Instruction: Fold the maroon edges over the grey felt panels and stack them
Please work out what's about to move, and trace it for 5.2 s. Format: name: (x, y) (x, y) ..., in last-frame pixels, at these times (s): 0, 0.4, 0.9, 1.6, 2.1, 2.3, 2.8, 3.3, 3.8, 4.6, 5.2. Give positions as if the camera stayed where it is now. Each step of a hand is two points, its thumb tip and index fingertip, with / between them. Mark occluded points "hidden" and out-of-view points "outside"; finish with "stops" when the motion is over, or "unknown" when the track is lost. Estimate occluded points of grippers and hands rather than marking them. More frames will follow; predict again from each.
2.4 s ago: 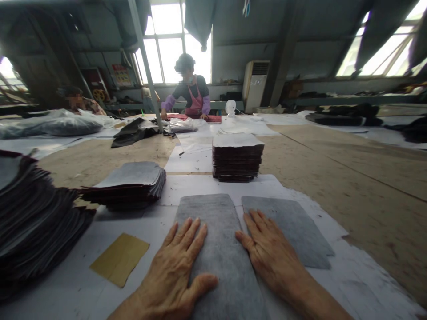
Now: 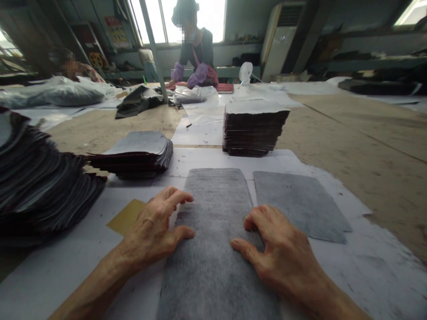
notched grey felt panel: (299, 204) (299, 204) (299, 204) (299, 204) (299, 204) (299, 204) (299, 204) (299, 204) (299, 204) (299, 204) (296, 213)
left hand: (191, 225)/(191, 208) (191, 228)/(183, 219) (187, 222)/(179, 231) (185, 222)/(184, 209) (186, 218)/(171, 227) (185, 220)/(173, 229) (186, 220)/(180, 208) (186, 220)/(174, 221) (186, 224)/(170, 230) (183, 228)/(167, 226) (180, 203)/(174, 200)
right hand: (239, 236)/(249, 230) (239, 236)/(255, 235) (245, 231)/(266, 246) (247, 233)/(249, 218) (249, 228)/(268, 242) (249, 230)/(267, 242) (253, 232)/(251, 216) (249, 229)/(267, 240) (253, 227)/(271, 241) (252, 231)/(270, 243) (288, 204)/(292, 199)

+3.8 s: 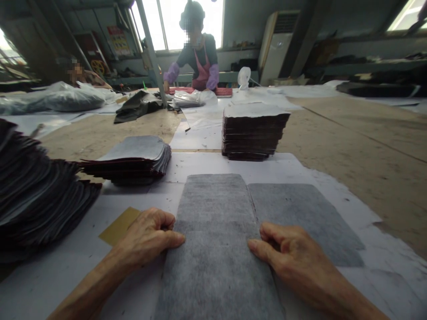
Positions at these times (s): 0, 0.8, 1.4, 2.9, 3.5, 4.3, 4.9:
left hand: (183, 235)/(166, 242) (180, 240)/(162, 238) (176, 212)/(171, 209) (183, 235)/(166, 246) (180, 244)/(165, 247) (180, 246)/(158, 245) (178, 221)/(180, 216)
right hand: (255, 238)/(275, 254) (254, 242)/(274, 256) (292, 211)/(296, 206) (253, 237)/(278, 256) (252, 239)/(274, 255) (254, 244)/(270, 259) (284, 208)/(288, 212)

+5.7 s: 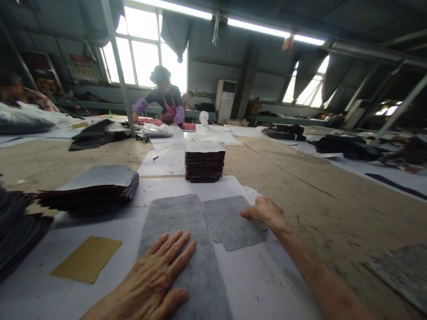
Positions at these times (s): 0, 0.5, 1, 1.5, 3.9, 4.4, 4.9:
notched grey felt panel: (234, 221) (269, 235) (232, 319) outside outside (189, 292) (189, 292)
left hand: (187, 294)/(198, 246) (162, 236)/(161, 213) (167, 304)/(181, 273) (130, 319)/outside outside unknown
right hand: (245, 209)/(255, 207) (280, 223)/(282, 220) unknown

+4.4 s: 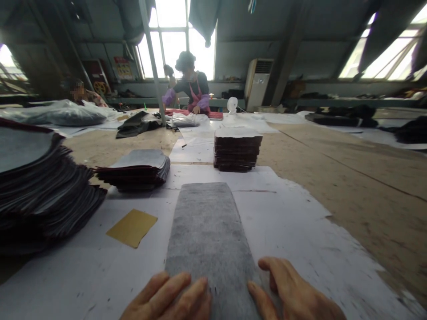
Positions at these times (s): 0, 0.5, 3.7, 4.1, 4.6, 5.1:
notched grey felt panel: (217, 284) (217, 284) outside outside outside outside

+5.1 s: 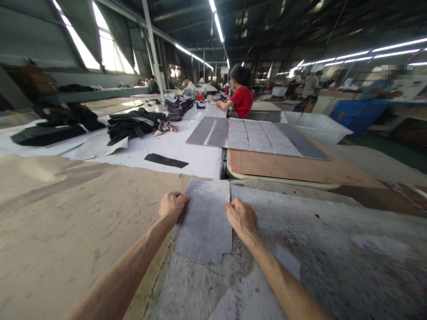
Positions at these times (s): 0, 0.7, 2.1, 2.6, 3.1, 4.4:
left hand: (187, 195)/(182, 200) (189, 195)/(184, 199) (220, 252)/(208, 223) unknown
right hand: (227, 204)/(231, 208) (227, 202)/(232, 206) (214, 230)/(210, 222) unknown

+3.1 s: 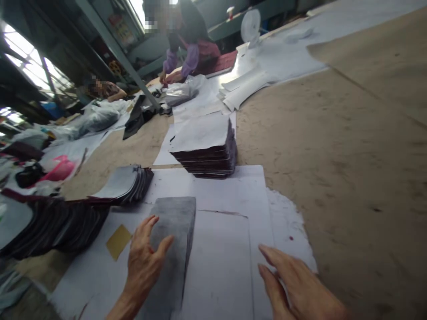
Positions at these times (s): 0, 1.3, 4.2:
long stack of grey felt panels: (170, 253) (161, 239) (187, 240)
left hand: (167, 234)/(157, 218) (158, 230)/(144, 221) (171, 234)/(164, 226)
right hand: (248, 258)/(243, 243) (175, 238)/(177, 232) (210, 245)/(218, 233)

